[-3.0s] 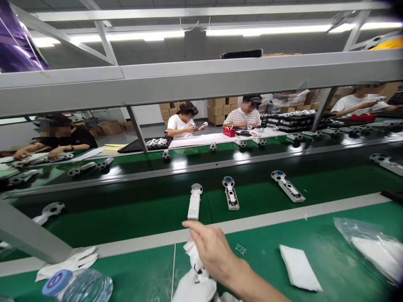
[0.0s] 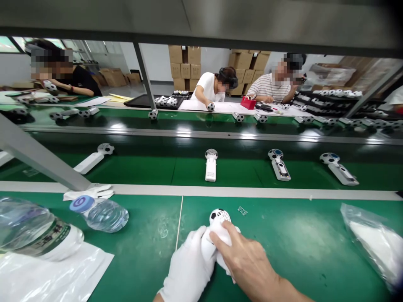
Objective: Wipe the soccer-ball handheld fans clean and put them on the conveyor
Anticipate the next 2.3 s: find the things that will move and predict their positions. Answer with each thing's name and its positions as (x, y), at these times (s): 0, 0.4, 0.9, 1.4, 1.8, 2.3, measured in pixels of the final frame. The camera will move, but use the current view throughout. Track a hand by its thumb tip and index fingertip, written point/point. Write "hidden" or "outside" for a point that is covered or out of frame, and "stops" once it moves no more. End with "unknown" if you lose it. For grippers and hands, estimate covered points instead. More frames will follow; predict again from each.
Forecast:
white soccer-ball handheld fan: (214, 235) (216, 236) (206, 237) (214, 274) outside outside
folded white wiping pad: (220, 243) (220, 242) (250, 235) (260, 257) (268, 282) outside
left hand: (208, 246)/(207, 229) (209, 245)/(207, 230) (205, 237)/(205, 222) (210, 235)/(208, 229) (180, 260)/(193, 265) outside/(196, 294)
right hand: (237, 249)/(215, 234) (231, 246)/(213, 233) (252, 247)/(244, 229) (262, 272)/(251, 248) (268, 300)/(255, 268) outside

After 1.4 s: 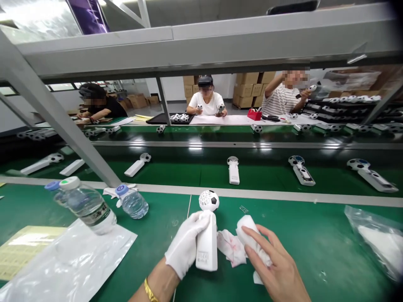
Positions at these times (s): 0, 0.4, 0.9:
white soccer-ball handheld fan: (207, 232) (190, 255) (195, 281)
folded white wiping pad: (251, 237) (256, 258) (262, 292)
left hand: (209, 217)/(209, 216) (185, 227)/(195, 235) (191, 257)/(196, 251)
right hand: (251, 248)/(243, 231) (255, 270)/(247, 248) outside/(253, 275)

